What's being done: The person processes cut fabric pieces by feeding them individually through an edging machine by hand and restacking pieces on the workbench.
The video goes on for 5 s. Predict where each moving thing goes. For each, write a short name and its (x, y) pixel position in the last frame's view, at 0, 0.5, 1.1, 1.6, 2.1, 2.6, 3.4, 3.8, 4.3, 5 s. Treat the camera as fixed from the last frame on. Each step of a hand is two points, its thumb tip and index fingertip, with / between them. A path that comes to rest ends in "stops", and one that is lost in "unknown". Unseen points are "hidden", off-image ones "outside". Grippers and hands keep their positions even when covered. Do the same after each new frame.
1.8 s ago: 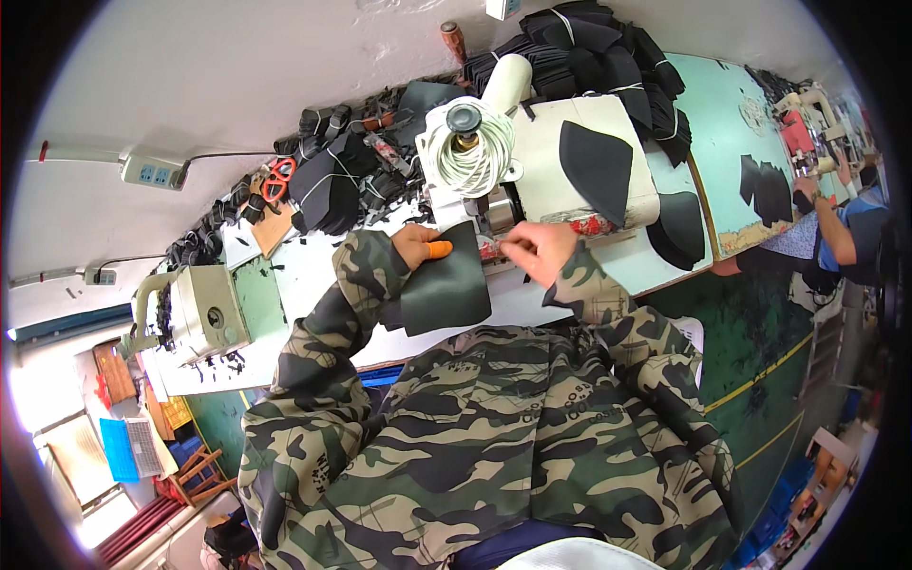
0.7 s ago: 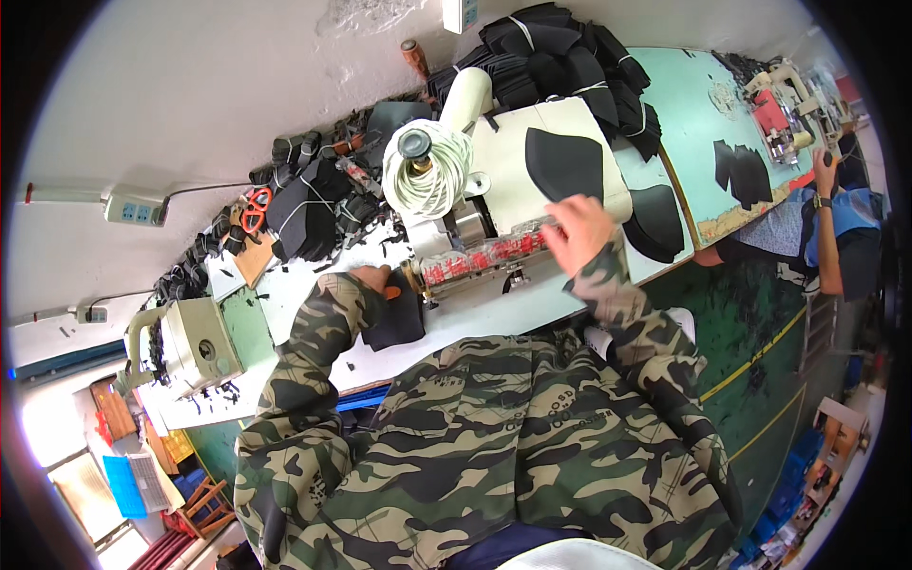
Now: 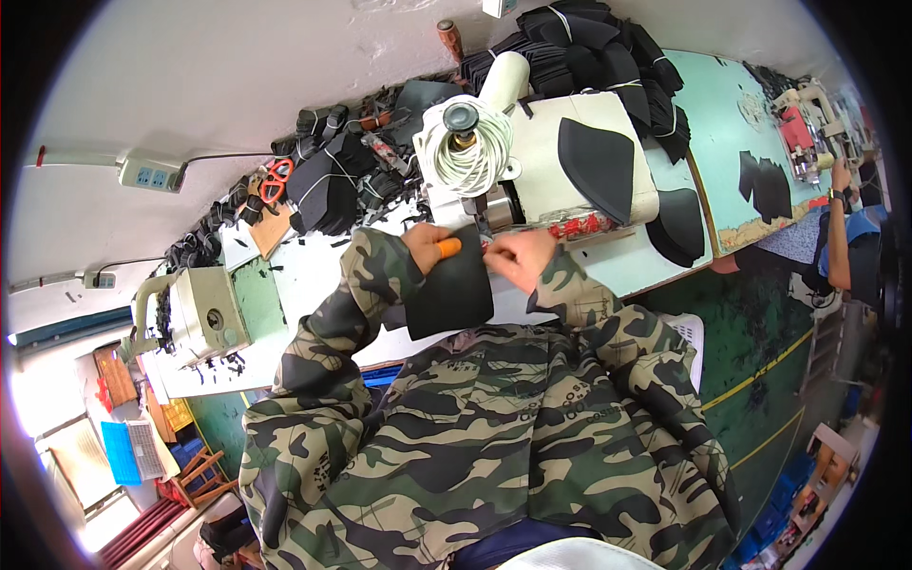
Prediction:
black fabric piece: (450, 289) (474, 262) (596, 158) (604, 164) (604, 164) (604, 164) hidden hidden hidden hidden
black fabric piece: hidden (410, 303) (410, 303) (436, 323) (445, 278) (511, 253) (598, 166) (598, 166) (598, 166) hidden
black fabric piece: hidden hidden hidden hidden hidden (414, 294) (422, 332) (436, 283) (466, 254) (604, 165)
left hand: (455, 249)/(457, 254) (469, 227)/(469, 236) (407, 249)/(394, 241) (445, 291)/(448, 286) (460, 233)/(459, 241) (465, 215)/(467, 230) (438, 297)/(437, 296) (448, 239)/(446, 247) (431, 217)/(436, 213) (412, 270)/(401, 255)
right hand: (487, 260)/(493, 258) (502, 224)/(506, 204) (621, 187)/(625, 174) (485, 296)/(489, 285) (508, 232)/(510, 222) (530, 250)/(536, 238) (488, 290)/(491, 274) (494, 239)/(496, 234) (495, 229)/(496, 215) (563, 224)/(569, 207)

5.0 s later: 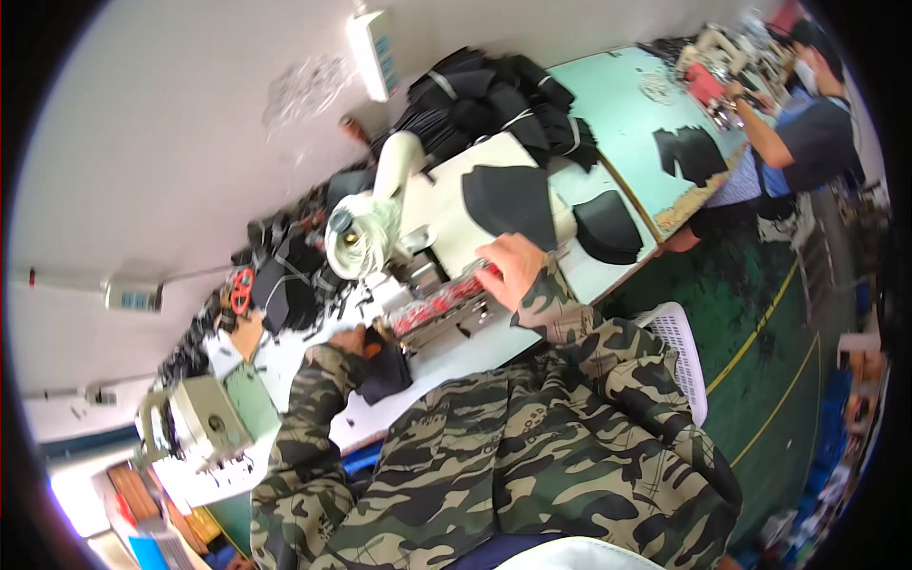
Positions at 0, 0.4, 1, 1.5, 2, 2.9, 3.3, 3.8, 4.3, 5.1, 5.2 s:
black fabric piece: (383, 369) (407, 369) (402, 341) (447, 310) (509, 203) (509, 203) (509, 203) hidden hidden hidden hidden
black fabric piece: hidden hidden hidden (377, 374) (377, 374) (397, 353) (426, 318) (502, 205) (495, 210) stops
black fabric piece: hidden hidden hidden hidden hidden hidden (369, 373) (369, 373) (378, 398) (402, 346) (406, 339)
left hand: (374, 348)/(362, 336) (405, 337)/(409, 334) (404, 304)/(407, 309) (400, 296)/(403, 310) (374, 345)/(359, 331) (395, 316)/(395, 322) (405, 295)/(411, 300) (356, 316)/(347, 309) (381, 375)/(379, 375) (401, 305)/(403, 312) (405, 301)/(406, 309)
right hand: (484, 271)/(485, 254) (425, 343)/(436, 342) (435, 286)/(436, 268) (474, 305)/(477, 293) (468, 300)/(468, 285) (439, 295)/(442, 290) (446, 289)/(447, 271) (538, 218)/(536, 202) (444, 344)/(444, 329) (434, 288)/(437, 277) (435, 285)/(438, 271)

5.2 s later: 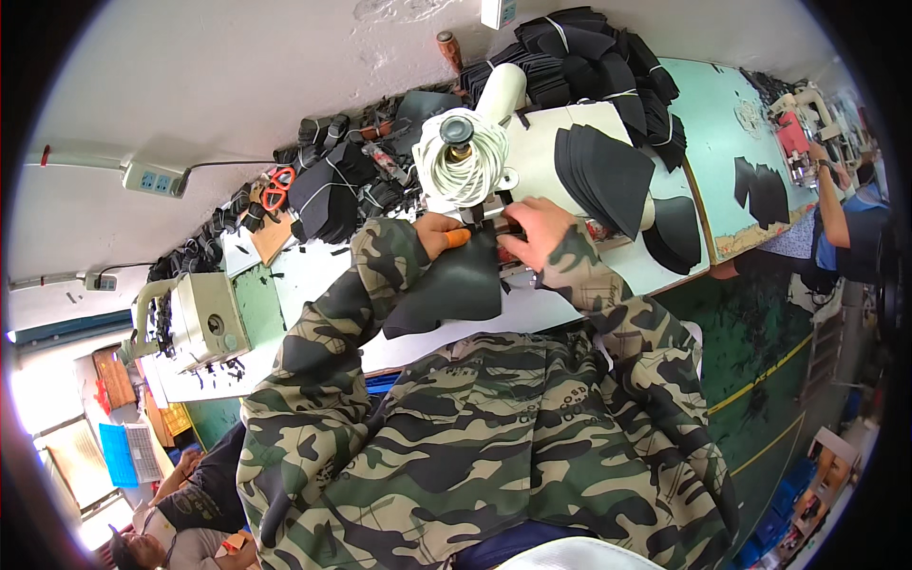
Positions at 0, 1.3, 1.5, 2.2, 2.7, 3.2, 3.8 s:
black fabric piece: (459, 279) (610, 169) stops
black fabric piece: hidden (420, 301) (420, 301) (420, 301) (420, 301) (410, 311) (456, 318)
left hand: (465, 239)/(462, 247) (422, 290)/(410, 270) (421, 283)/(412, 263) (427, 281)/(420, 258) (424, 275)/(415, 256) (416, 290)/(412, 283) (465, 280)/(478, 268)
right hand: (506, 231)/(512, 218) (557, 272)/(559, 268) (535, 273)/(542, 272) (533, 271)/(541, 271) (533, 272)/(539, 272) (538, 279)/(547, 269) (479, 276)/(475, 265)

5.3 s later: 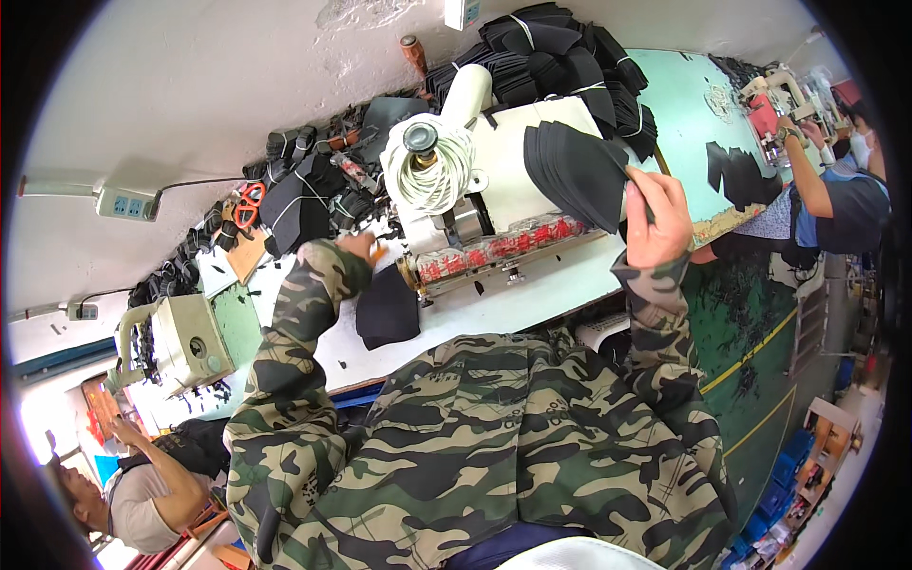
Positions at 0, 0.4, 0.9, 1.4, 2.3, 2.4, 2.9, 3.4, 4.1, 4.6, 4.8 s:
black fabric piece: (386, 308) (386, 308) (424, 318) (415, 294) (598, 175) (597, 171) (598, 174) (598, 174) (598, 174) hidden hidden
black fabric piece: hidden hidden hidden hidden (388, 308) (388, 308) (414, 327) (422, 295) (480, 267) (596, 172) (598, 174)
left hand: (391, 248)/(376, 242) (384, 288)/(372, 276) (430, 286)/(438, 287) (419, 257)/(423, 262) (389, 260)/(376, 251) (392, 284)/(378, 266) (419, 297)/(421, 299) (427, 255)/(422, 260) (441, 234)/(443, 248) (388, 290)/(375, 270) (390, 290)/(376, 274)
right hand: (621, 196)/(624, 180) (542, 248)/(545, 232) (461, 276)/(461, 278) (487, 241)/(491, 239) (625, 193)/(629, 178) (601, 208)/(607, 190) (479, 297)/(479, 285) (485, 247)/(487, 245) (503, 259)/(506, 248) (603, 216)/(614, 188) (604, 204)/(632, 179)

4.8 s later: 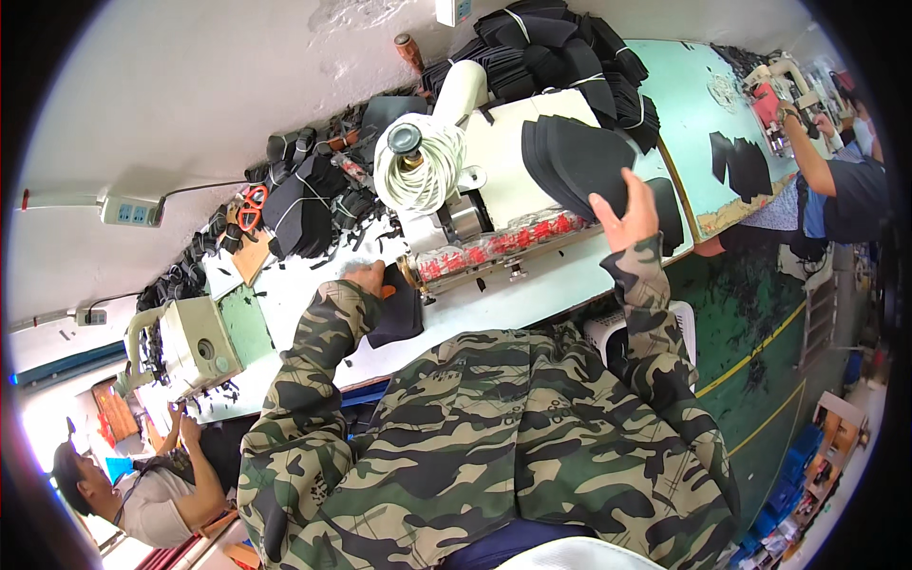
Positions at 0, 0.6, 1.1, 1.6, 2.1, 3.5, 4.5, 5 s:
black fabric piece: (395, 312) (441, 316) (426, 286) (485, 264) (589, 166) (589, 166) hidden hidden
black fabric piece: hidden hidden hidden (393, 315) (393, 315) (469, 268) (594, 165) (594, 165)
black fabric piece: hidden hidden hidden hidden hidden (395, 320) (400, 313) (434, 354)
left hand: (391, 291)/(376, 276) (439, 285)/(451, 283) (430, 247)/(432, 255) (439, 232)/(435, 251) (393, 288)/(380, 275) (440, 232)/(443, 247) (391, 294)/(383, 279) (440, 325)/(454, 317)
right hand: (599, 196)/(627, 169) (464, 289)/(468, 288) (487, 238)/(490, 223) (508, 262)/(513, 252) (559, 224)/(562, 208) (492, 249)/(499, 238) (507, 251)/(507, 236) (460, 239)/(469, 229)

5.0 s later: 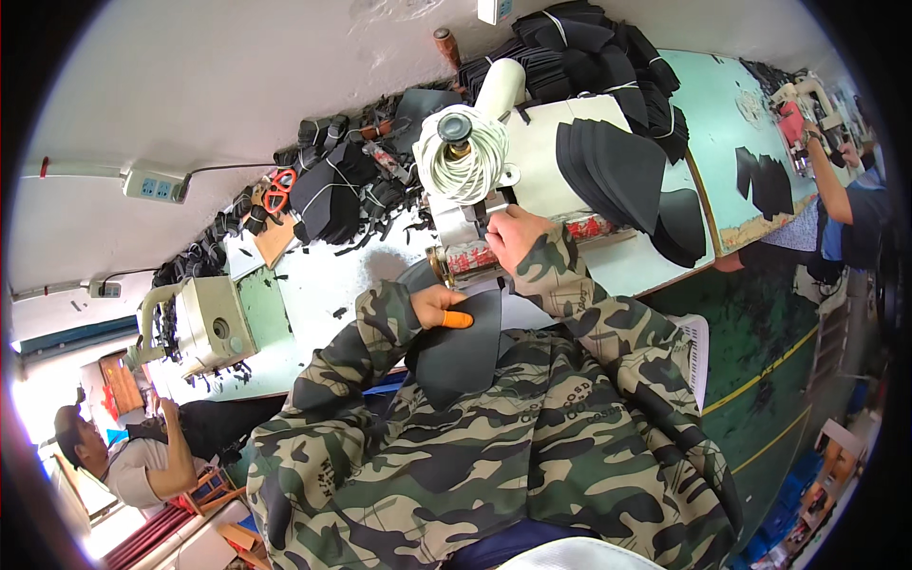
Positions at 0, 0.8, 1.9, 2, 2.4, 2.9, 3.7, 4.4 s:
black fabric piece: (459, 346) (468, 279) (630, 172) (629, 171) (629, 171) (629, 171) (629, 171) hidden
black fabric piece: hidden hidden (463, 327) (460, 311) (463, 329) (446, 283) (510, 260) (623, 168)
left hand: (466, 319)/(480, 312) (473, 242)/(474, 248) (474, 302)/(475, 300) (467, 286)/(466, 286) (477, 305)/(474, 309) (451, 253)/(453, 255) (482, 232)/(484, 235) (429, 275)/(418, 260)
right hand: (494, 235)/(504, 226) (525, 236)/(527, 213) (621, 215)/(630, 200) (602, 217)/(609, 202) (501, 235)/(511, 230) (522, 257)/(525, 252) (540, 259)/(546, 244) (636, 182)/(663, 156)

